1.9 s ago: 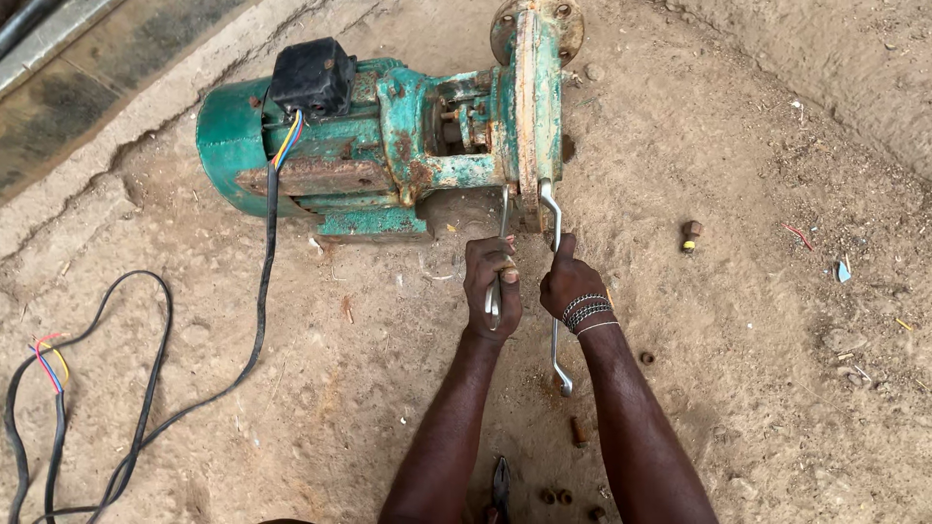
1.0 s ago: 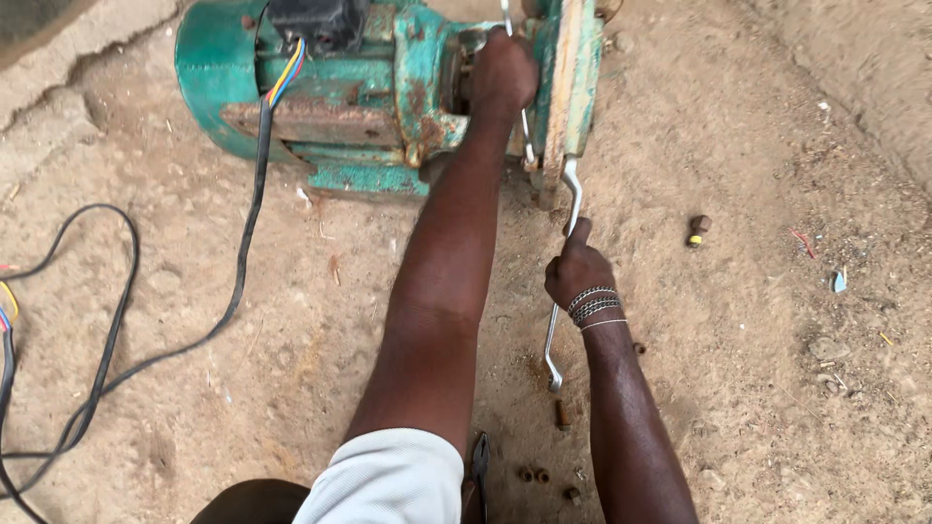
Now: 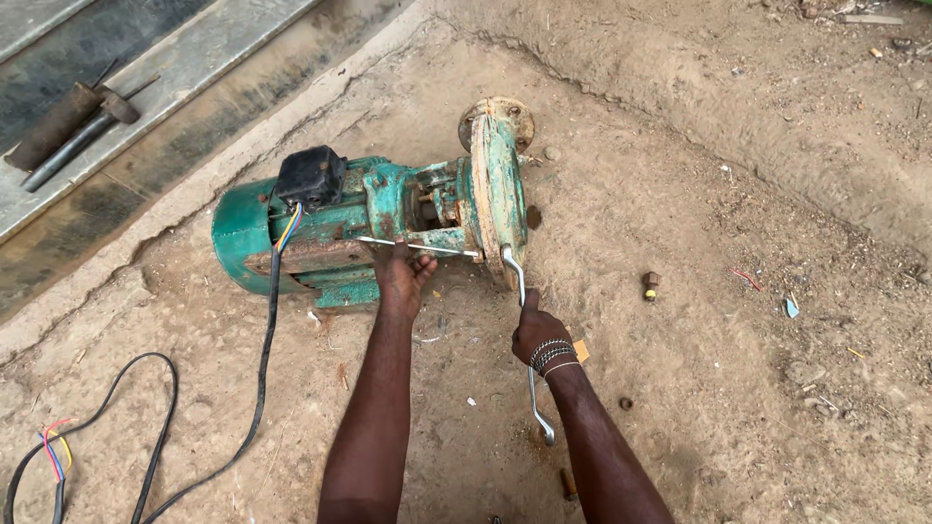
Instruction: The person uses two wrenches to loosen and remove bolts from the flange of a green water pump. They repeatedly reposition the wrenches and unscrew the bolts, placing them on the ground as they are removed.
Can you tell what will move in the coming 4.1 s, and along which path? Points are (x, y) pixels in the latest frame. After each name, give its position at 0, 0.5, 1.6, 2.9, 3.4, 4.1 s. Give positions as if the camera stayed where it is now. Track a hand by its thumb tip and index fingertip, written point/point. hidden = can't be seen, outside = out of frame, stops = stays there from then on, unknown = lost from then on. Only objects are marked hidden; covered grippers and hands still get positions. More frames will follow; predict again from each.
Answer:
silver open-ended wrench: (419, 247) (412, 246) (412, 246) (412, 246) (413, 242) (471, 315)
left hand: (403, 239)/(402, 237) (458, 448)/(426, 453) (505, 364)/(477, 340) outside (425, 224)/(431, 224) (482, 295)/(483, 295)

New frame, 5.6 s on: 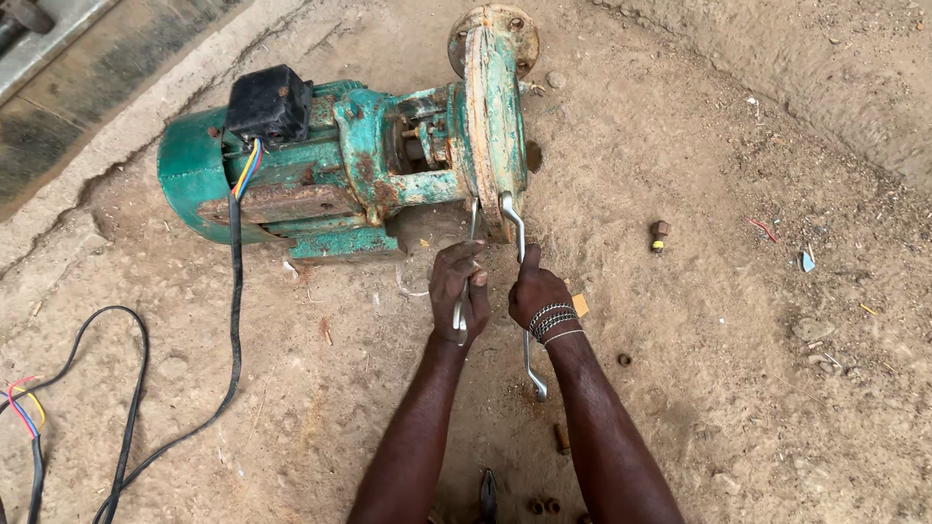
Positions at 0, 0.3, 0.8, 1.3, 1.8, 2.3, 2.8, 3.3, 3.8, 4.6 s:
silver open-ended wrench: (467, 272) (467, 276) (451, 252) (419, 148) (407, 244) (449, 266) (457, 266) (446, 139) (357, 155) (467, 277)
silver offset ring spanner: (524, 297) (526, 295) (524, 298) (517, 296) (513, 295) (515, 297) (516, 297) (510, 311) (513, 299) (519, 299)
left hand: (480, 266)/(476, 268) (483, 277)/(477, 277) (447, 218)/(469, 218) (411, 88)/(424, 121) (383, 216)/(388, 214) (451, 276)/(456, 266) (462, 283)/(474, 270) (446, 76)/(437, 104) (341, 114)/(359, 134) (478, 280)/(477, 276)

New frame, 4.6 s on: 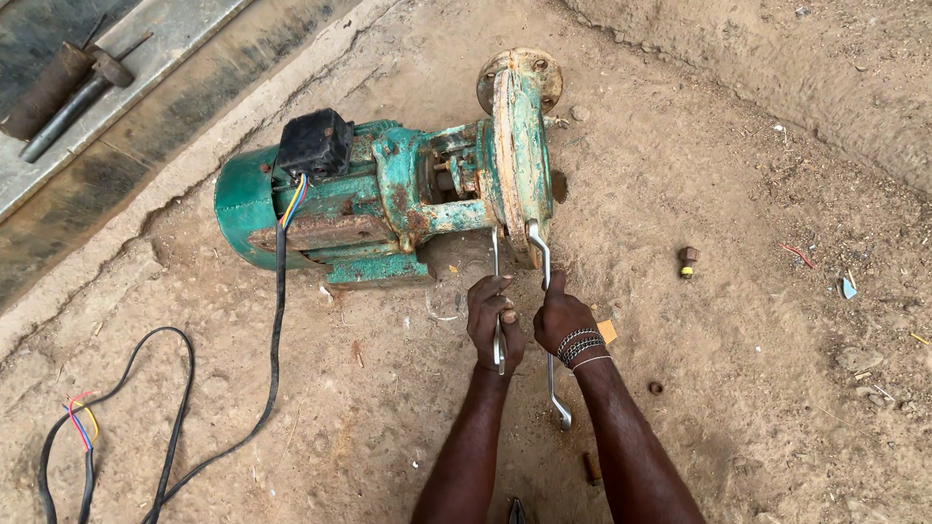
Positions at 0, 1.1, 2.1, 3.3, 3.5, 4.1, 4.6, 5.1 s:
silver open-ended wrench: (498, 301) (420, 222) (486, 302) (458, 298) (478, 302) (453, 183) (418, 190) (483, 294)
left hand: (509, 304)/(508, 300) (403, 205)/(403, 206) (495, 305)/(491, 313) (462, 300)/(453, 296) (487, 311)/(477, 307) (451, 151)/(449, 153) (424, 180)/(441, 176) (492, 295)/(485, 294)

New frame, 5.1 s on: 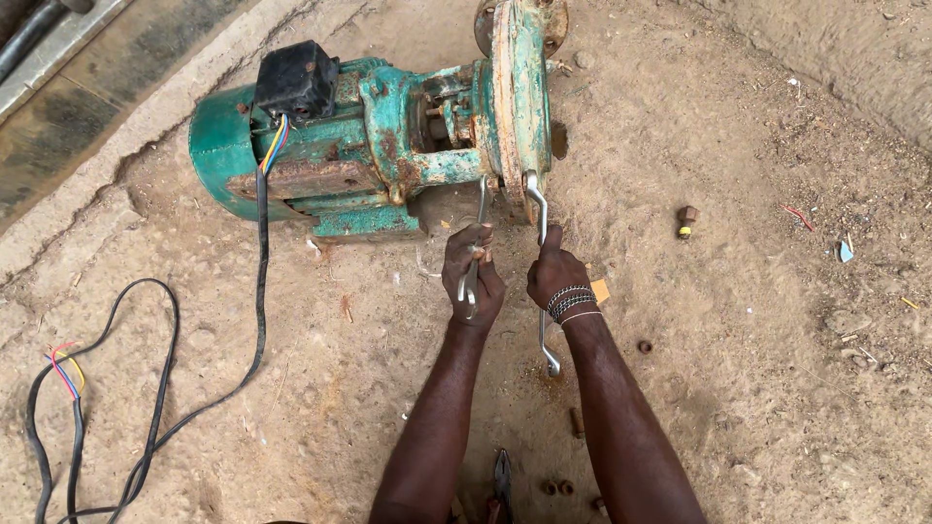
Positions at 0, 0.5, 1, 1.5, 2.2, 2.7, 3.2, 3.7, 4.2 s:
silver open-ended wrench: (476, 247) (479, 232) (448, 114) (458, 233) (466, 120) (447, 225) (526, 244) (502, 247) (519, 252)
silver offset ring spanner: (542, 275) (548, 276) (544, 272) (541, 273) (552, 304) (566, 356) (548, 353) stops
left hand: (485, 249)/(479, 247) (483, 217)/(483, 211) (440, 75)/(428, 82) (468, 231)/(470, 224) (471, 89)/(458, 103) (455, 229)/(451, 213) (527, 264)/(529, 230) (499, 214)/(476, 184) (518, 201)/(508, 172)
right hand: (534, 268)/(555, 234) (544, 269)/(559, 241) (534, 264)/(552, 230) (533, 268)/(552, 233) (544, 288)/(556, 263) (558, 333)/(570, 316) (528, 268)/(536, 235) (484, 288)/(505, 246) (564, 326)/(590, 311)

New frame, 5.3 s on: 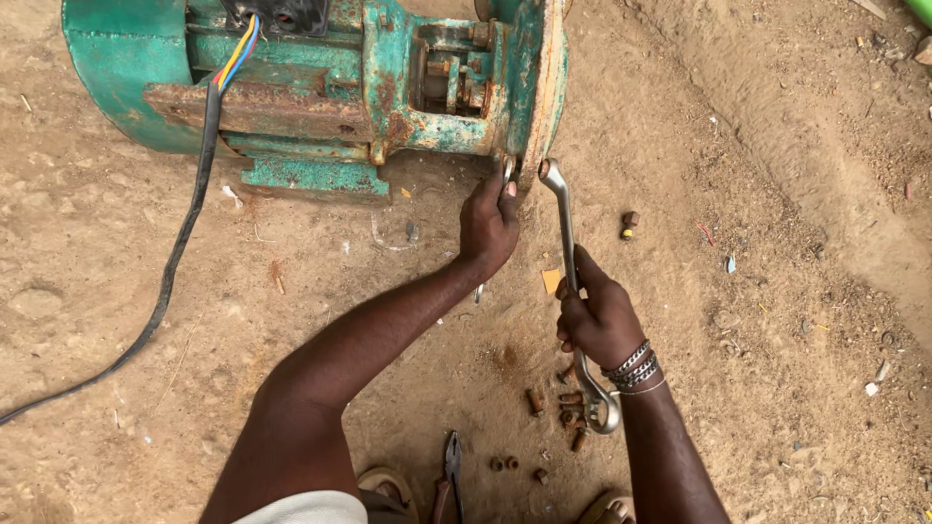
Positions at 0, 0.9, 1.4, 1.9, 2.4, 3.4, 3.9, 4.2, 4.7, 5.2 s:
silver open-ended wrench: (494, 230) (490, 207) (530, 165) (495, 80) (417, 134) outside (494, 221) (498, 234) (495, 207) (492, 237)
silver offset ring spanner: (572, 291) (544, 270) (536, 263) (537, 268) (515, 266) stops
left hand: (509, 187)/(500, 156) (504, 170)/(507, 163) (522, 164)/(518, 147) (503, 71)/(489, 80) (400, 124)/(416, 134) outside (503, 231)/(502, 225) (494, 254)/(506, 246) (505, 213)/(504, 200) (491, 250)/(500, 246)
right hand: (566, 296)/(576, 245) (532, 293)/(561, 247) (523, 290)/(555, 247) (522, 287)/(555, 245) (507, 285)/(541, 242) (510, 281)/(541, 236) (505, 285)/(539, 241) stops

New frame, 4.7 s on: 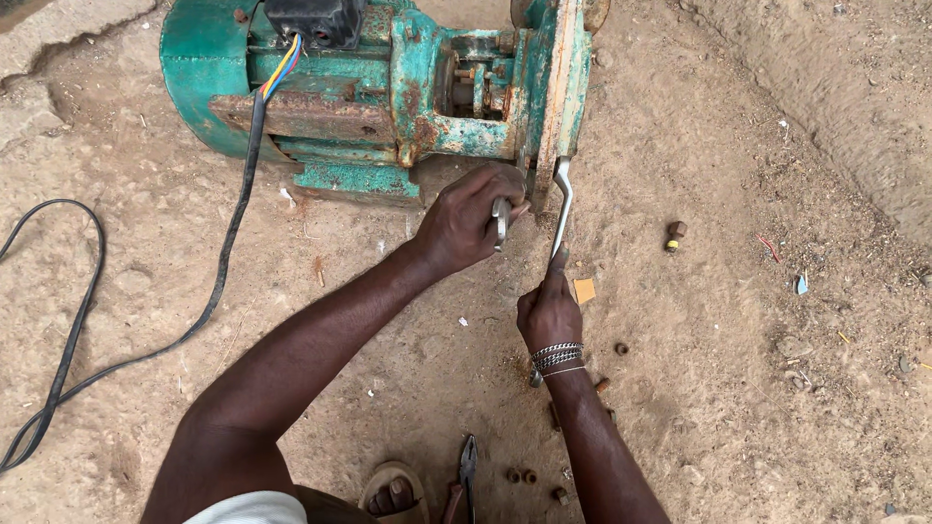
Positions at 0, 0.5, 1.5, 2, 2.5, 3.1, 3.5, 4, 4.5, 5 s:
silver open-ended wrench: (508, 205) (510, 237) (525, 236) (528, 212) (512, 97) (506, 223) (515, 224) (512, 89) (500, 206) (516, 232)
left hand: (520, 212)/(516, 198) (510, 251)/(517, 246) (519, 260)/(531, 256) (537, 221)/(540, 208) (515, 64)/(513, 71) (519, 219)/(515, 209) (520, 227)/(517, 214) (506, 58)/(496, 52) (518, 197)/(517, 189) (509, 243)/(528, 233)

